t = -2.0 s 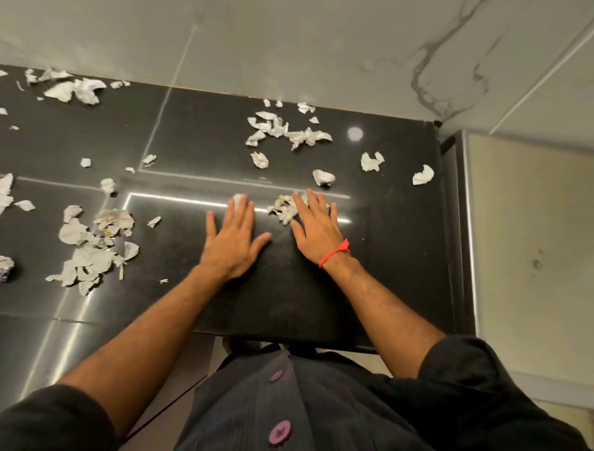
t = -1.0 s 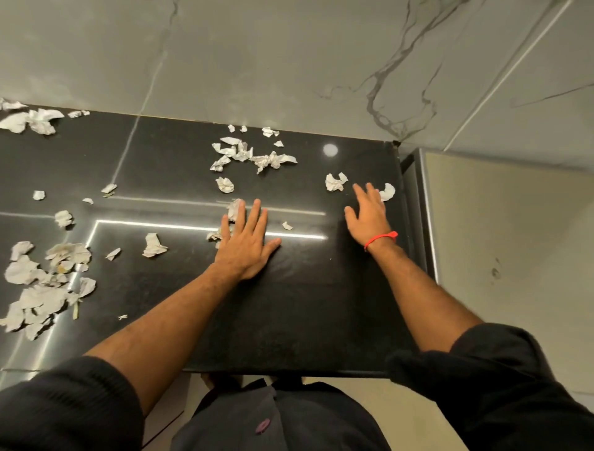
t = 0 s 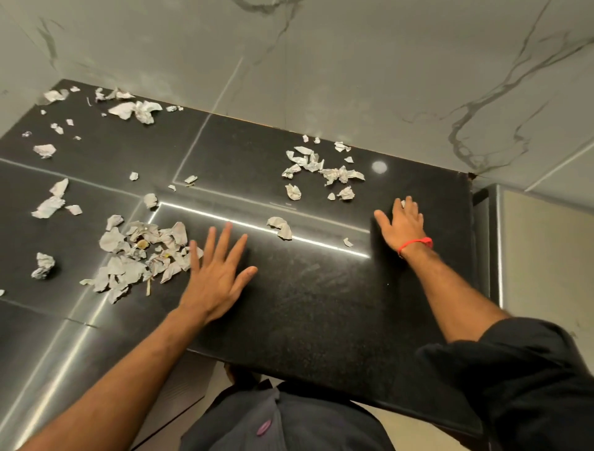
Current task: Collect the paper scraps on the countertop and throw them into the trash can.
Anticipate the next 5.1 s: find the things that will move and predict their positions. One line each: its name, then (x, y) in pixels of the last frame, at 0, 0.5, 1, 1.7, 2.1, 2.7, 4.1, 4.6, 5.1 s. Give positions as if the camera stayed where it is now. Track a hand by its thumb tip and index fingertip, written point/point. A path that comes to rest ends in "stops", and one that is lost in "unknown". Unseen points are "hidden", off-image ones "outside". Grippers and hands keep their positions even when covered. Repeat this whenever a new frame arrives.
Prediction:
pile of white paper scraps: (137, 256) (137, 256) (137, 256) (137, 256) (137, 256) (117, 249) (105, 256) stops
curved white paper scrap: (279, 227) (256, 222) (173, 228) (173, 228) (173, 228) hidden hidden hidden hidden
left hand: (251, 266)/(242, 235) (279, 252)/(269, 221) (256, 265)/(250, 231) (264, 280)/(271, 255) (229, 283)/(238, 260) (199, 248)/(187, 214) (203, 273)/(209, 245) (244, 251)/(249, 228) (281, 198)/(285, 184)
right hand: (380, 212)/(400, 203) (337, 246)/(349, 226) (313, 266)/(329, 244) (293, 267)/(297, 244) (262, 249)/(265, 228) (279, 275)/(304, 257) (347, 267)/(375, 257) (287, 232)/(281, 221) (259, 216)/(264, 202)

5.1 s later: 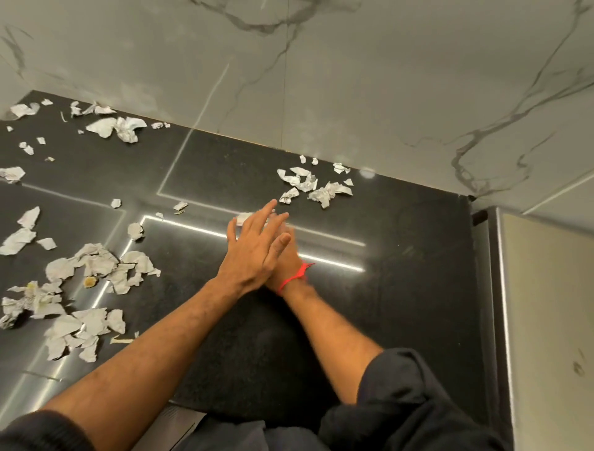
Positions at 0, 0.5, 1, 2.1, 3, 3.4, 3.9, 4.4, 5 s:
pile of white paper scraps: (82, 296) (82, 296) (82, 296) (82, 296) (70, 289) (7, 305) outside outside outside
bunch of crumpled paper scraps: (311, 186) (311, 186) (306, 175) (228, 185) hidden hidden hidden hidden hidden
left hand: (283, 234)/(285, 214) (251, 248)/(239, 219) (271, 206)/(261, 211) (250, 205)/(247, 182) (155, 309)/(148, 273) (89, 333)/(67, 299) (11, 387)/outside (114, 367)/(89, 326) (48, 302)/(50, 280)
right hand: (257, 247)/(261, 229) (358, 225)/(384, 215) (314, 184)/(327, 171) (267, 202)/(264, 188) (200, 224)/(204, 207) (109, 307)/(114, 280) (115, 271)/(130, 241) (139, 277)/(128, 257) (68, 329)/(50, 319)

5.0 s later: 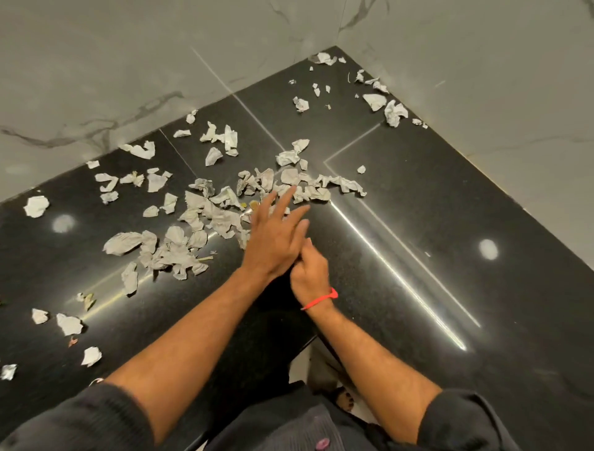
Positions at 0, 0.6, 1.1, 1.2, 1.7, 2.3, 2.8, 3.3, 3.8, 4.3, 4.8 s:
pile of white paper scraps: (213, 219) (166, 234) (160, 241) (160, 241) (133, 258) (138, 234) (135, 241) (168, 155) stops
bunch of large paper scraps: (386, 107) (386, 107) (386, 107) (386, 107) (386, 107) (386, 107) (386, 107) (386, 107) (385, 105) (362, 127) (259, 183)
left hand: (308, 222)/(308, 205) (242, 251)/(223, 224) (314, 200)/(302, 174) (311, 198)/(298, 171) (243, 232)/(234, 206) (298, 185)/(277, 156) (254, 213)/(239, 184) (357, 175)/(355, 146) (398, 138)/(398, 107) (374, 145)/(374, 126) (282, 194)/(285, 183)
right hand: (304, 249)/(294, 233) (302, 201)/(315, 177) (343, 222)/(342, 207) (343, 223)/(341, 208) (340, 225)/(334, 213) (358, 187)/(361, 172) (276, 217)/(278, 194) (369, 191)/(387, 160) (368, 196)/(381, 165) (368, 196)/(381, 165) (400, 135)/(415, 121)

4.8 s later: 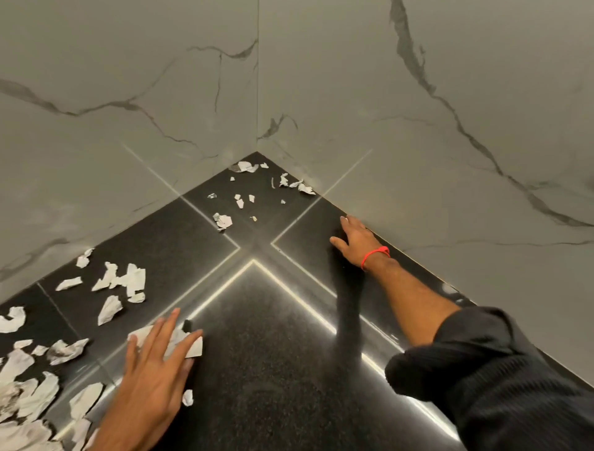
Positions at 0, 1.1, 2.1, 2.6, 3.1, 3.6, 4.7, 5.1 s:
bunch of large paper scraps: (167, 341) (142, 332) (183, 349) (183, 349) (183, 349) (183, 349) (183, 349) (126, 357)
bunch of small paper bits: (246, 167) (246, 167) (246, 167) (245, 167) (203, 233) (208, 230) (211, 276) (177, 339)
left hand: (195, 357)/(204, 330) (223, 318)/(208, 282) (249, 250)/(233, 223) (251, 259)/(230, 233) (254, 261)/(235, 232) (243, 255)/(232, 232) (208, 284)/(213, 259) (172, 359)/(166, 321)
right hand: (332, 240)/(344, 222) (282, 200)/(297, 184) (273, 198)/(282, 179) (250, 176)/(260, 161) (215, 231)/(208, 229) (238, 232)/(233, 225) (264, 252)/(259, 237) (203, 340)/(204, 306)

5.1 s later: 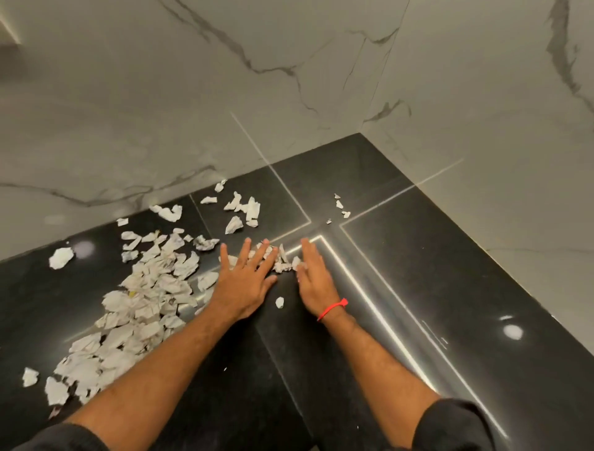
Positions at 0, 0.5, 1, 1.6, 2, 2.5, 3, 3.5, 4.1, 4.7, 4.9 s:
pile of white paper scraps: (139, 312) (144, 319) (148, 313) (149, 311) (149, 311) (149, 311) (119, 320) (122, 326) (122, 326) (116, 324) (115, 326)
left hand: (274, 273)/(272, 245) (256, 287)/(255, 262) (273, 283)/(262, 249) (288, 282)/(276, 255) (288, 283)/(276, 255) (259, 327)/(239, 287) (195, 344)/(173, 309) (255, 340)/(243, 303) (262, 346)/(254, 306) (248, 296)/(234, 263) (224, 308)/(207, 273)
right hand: (298, 267)/(302, 243) (251, 311)/(251, 279) (330, 255)/(330, 235) (326, 220)/(331, 206) (279, 236)/(289, 220) (256, 292)/(268, 267) (246, 334)/(247, 297) (283, 323)/(267, 297) (270, 336)/(281, 294) (263, 363)/(276, 301) (268, 347)/(273, 300)

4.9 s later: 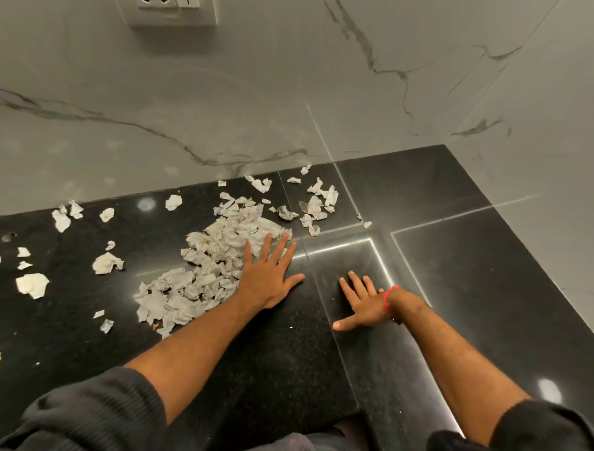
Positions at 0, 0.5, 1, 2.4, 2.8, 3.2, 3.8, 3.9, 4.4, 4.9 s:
pile of white paper scraps: (213, 265) (183, 276) (190, 271) (165, 286) (173, 273) (190, 269) (156, 294) (154, 296) (145, 310) (130, 316)
bunch of torn paper strips: (325, 193) (325, 193) (325, 193) (237, 271) hidden hidden hidden hidden hidden hidden
left hand: (299, 275)/(287, 242) (286, 250)/(282, 225) (290, 263)/(276, 232) (252, 282)/(247, 257) (256, 218)/(245, 198) (262, 211)/(248, 191) (223, 284)/(211, 260) (230, 291)/(223, 265) (210, 347)/(201, 313) (161, 403)/(112, 383)
right hand: (333, 318)/(338, 281) (272, 270)/(275, 234) (337, 238)/(356, 218) (282, 193)/(297, 174) (256, 238)/(250, 216) (281, 218)/(276, 208) (212, 232)/(216, 219) (232, 236)/(229, 223) (243, 308)/(256, 273) (244, 258)/(260, 232)

